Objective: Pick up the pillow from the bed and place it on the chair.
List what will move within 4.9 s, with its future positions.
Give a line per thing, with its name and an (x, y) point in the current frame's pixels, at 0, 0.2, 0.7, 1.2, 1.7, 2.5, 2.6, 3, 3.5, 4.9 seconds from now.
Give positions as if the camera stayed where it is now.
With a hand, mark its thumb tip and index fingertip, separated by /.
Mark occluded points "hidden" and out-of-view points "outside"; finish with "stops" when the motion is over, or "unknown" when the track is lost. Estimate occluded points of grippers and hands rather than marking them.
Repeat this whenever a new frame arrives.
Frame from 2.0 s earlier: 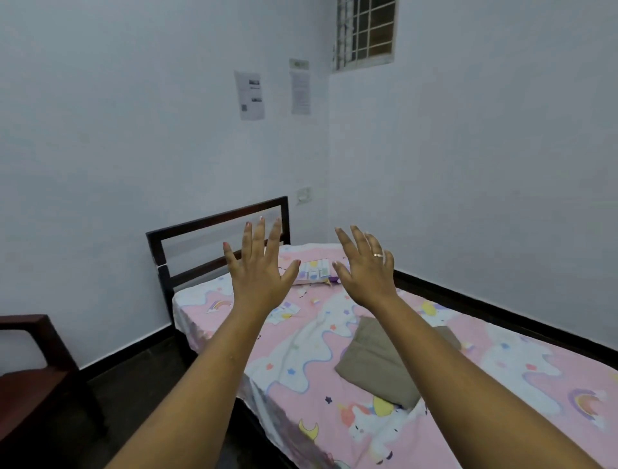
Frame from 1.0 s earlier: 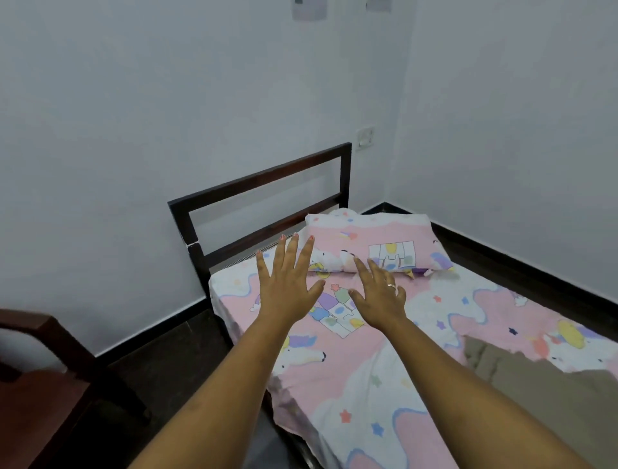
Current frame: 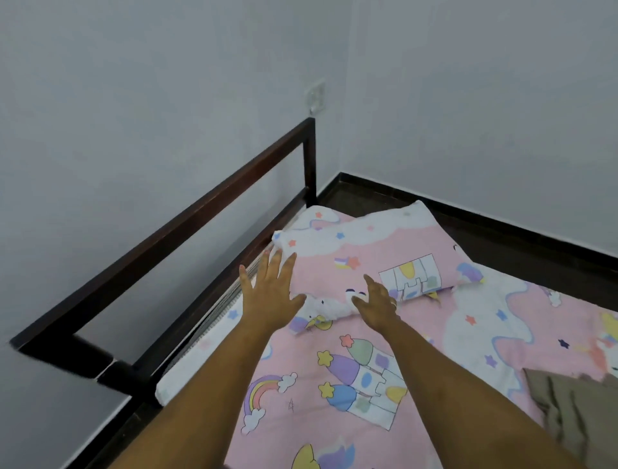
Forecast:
pink patterned pillow: (365, 261) (365, 261) (365, 261) (365, 261) (361, 247) (323, 211) (323, 206) (311, 226) (182, 297) hidden
left hand: (306, 287)/(291, 248) (322, 266)/(314, 233) (332, 253)/(329, 230) (331, 264)/(330, 244) (328, 252)/(323, 237) (258, 202)/(277, 221) (236, 192)/(271, 209) (208, 186)/(214, 180) outside/(6, 262) unknown
right hand: (353, 297)/(365, 276) (366, 287)/(381, 277) (374, 285)/(385, 292) (366, 282)/(365, 296) (364, 237)/(378, 238) (335, 169)/(324, 142) (344, 158)/(333, 126) (356, 163)/(350, 148) (212, 213)/(240, 224) unknown

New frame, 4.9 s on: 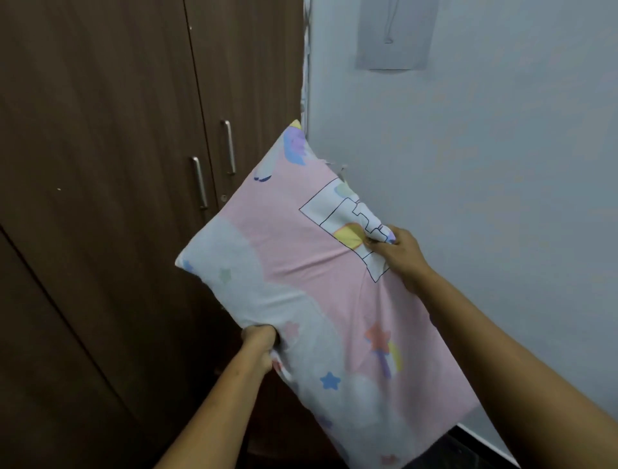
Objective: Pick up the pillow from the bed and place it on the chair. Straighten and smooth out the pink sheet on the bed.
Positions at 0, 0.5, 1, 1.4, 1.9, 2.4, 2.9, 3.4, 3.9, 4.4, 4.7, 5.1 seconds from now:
pink patterned pillow: (333, 305) (334, 292) (305, 266) (291, 282) (294, 282) (304, 274) (304, 274) hidden hidden hidden hidden hidden
left hand: (275, 333)/(272, 325) (293, 307)/(286, 310) (278, 236)/(262, 216) (277, 269)/(272, 248) (299, 267)/(300, 245) (393, 299)/(401, 275) outside outside outside outside outside outside
right hand: (368, 244)/(366, 241) (322, 250)/(319, 249) (289, 230)/(288, 231) (312, 248)/(310, 248) (341, 265)/(341, 252) (425, 307)/(432, 291) outside outside outside outside outside outside

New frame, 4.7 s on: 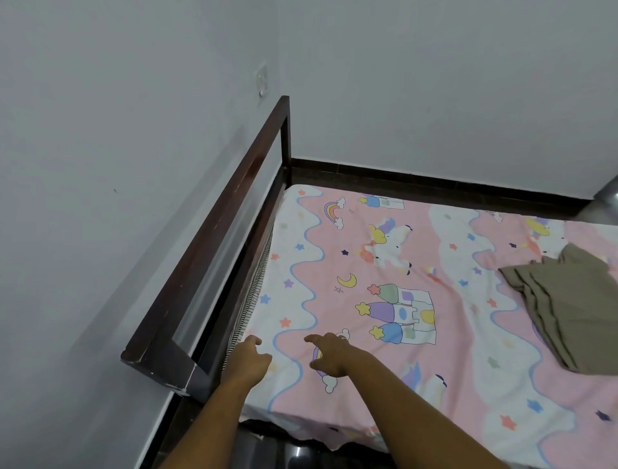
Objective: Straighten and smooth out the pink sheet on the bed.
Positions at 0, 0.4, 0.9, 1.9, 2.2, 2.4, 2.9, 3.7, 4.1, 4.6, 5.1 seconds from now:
pink unicorn bed sheet: (439, 314) (439, 314) (439, 314) (373, 307) (377, 318) (375, 322) (362, 327) (360, 329) (358, 329) (360, 318) (367, 314)
left hand: (267, 354)/(260, 342) (267, 359)/(258, 346) (261, 358)/(245, 342) (238, 355)/(241, 342) (234, 347)/(233, 338) (233, 360)/(230, 347) (230, 399)/(229, 386) (216, 421)/(216, 418) (236, 407)/(228, 402) (242, 351)/(237, 338) (227, 336)/(237, 340)
right hand: (310, 362)/(307, 335) (305, 364)/(300, 339) (290, 382)/(289, 352) (265, 373)/(267, 346) (254, 397)/(255, 361) (257, 405)/(256, 367) (270, 419)/(281, 395) (264, 425)/(258, 416) (258, 409)/(248, 399) (252, 386)/(249, 361) (257, 377)/(252, 356)

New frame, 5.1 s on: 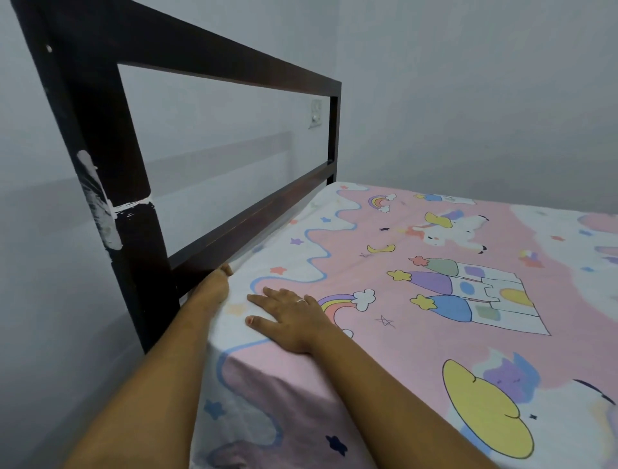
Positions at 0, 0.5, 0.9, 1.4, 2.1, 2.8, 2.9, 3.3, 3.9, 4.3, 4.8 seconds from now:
pink unicorn bed sheet: (435, 314) (456, 318) (486, 335) (563, 395) (611, 399) outside outside outside outside outside outside
left hand: (222, 274)/(233, 283) (204, 282)/(214, 279) (254, 302)/(255, 282) outside/(555, 404) outside outside outside outside outside outside outside
right hand: (249, 317)/(250, 292) (251, 316)/(256, 292) (286, 352)/(289, 317) outside outside outside outside outside outside outside outside

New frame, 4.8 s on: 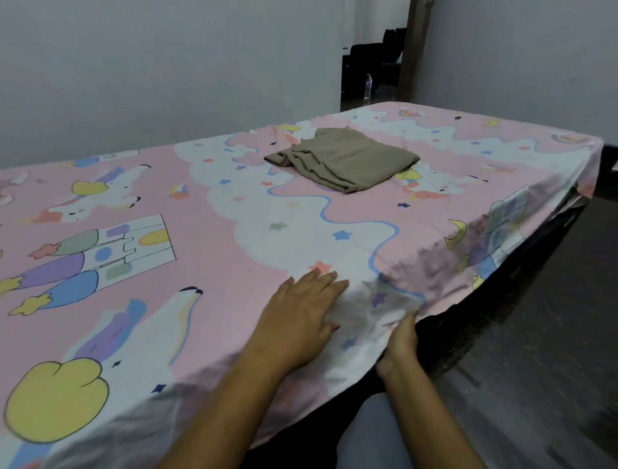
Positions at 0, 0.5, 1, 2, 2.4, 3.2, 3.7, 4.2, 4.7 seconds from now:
pink unicorn bed sheet: (299, 242) (290, 247) (195, 286) (66, 357) (25, 361) outside outside outside outside
left hand: (340, 314)/(350, 268) (303, 358)/(323, 306) (195, 421)/(220, 372) outside outside unknown
right hand: (404, 304)/(380, 311) (368, 348)/(380, 349) outside outside outside outside outside outside outside

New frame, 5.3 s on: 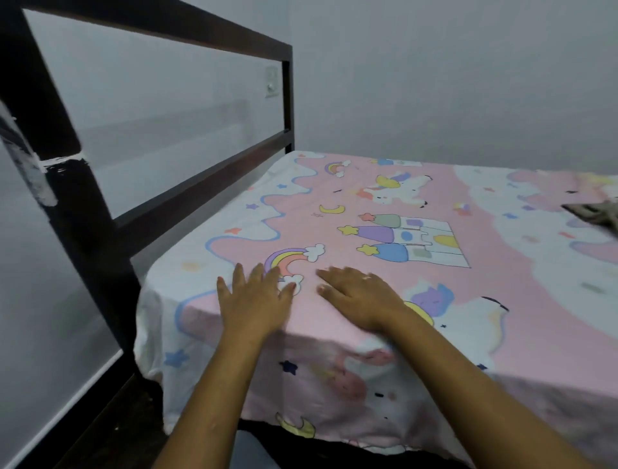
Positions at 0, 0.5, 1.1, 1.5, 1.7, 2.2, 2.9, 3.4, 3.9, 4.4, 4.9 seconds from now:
pink unicorn bed sheet: (406, 285) (483, 289) (604, 290) outside outside outside outside outside outside outside outside
left hand: (287, 279)/(278, 263) (520, 334)/(501, 303) outside outside outside outside outside outside outside outside outside
right hand: (319, 286)/(316, 267) outside outside outside outside outside outside outside outside outside outside

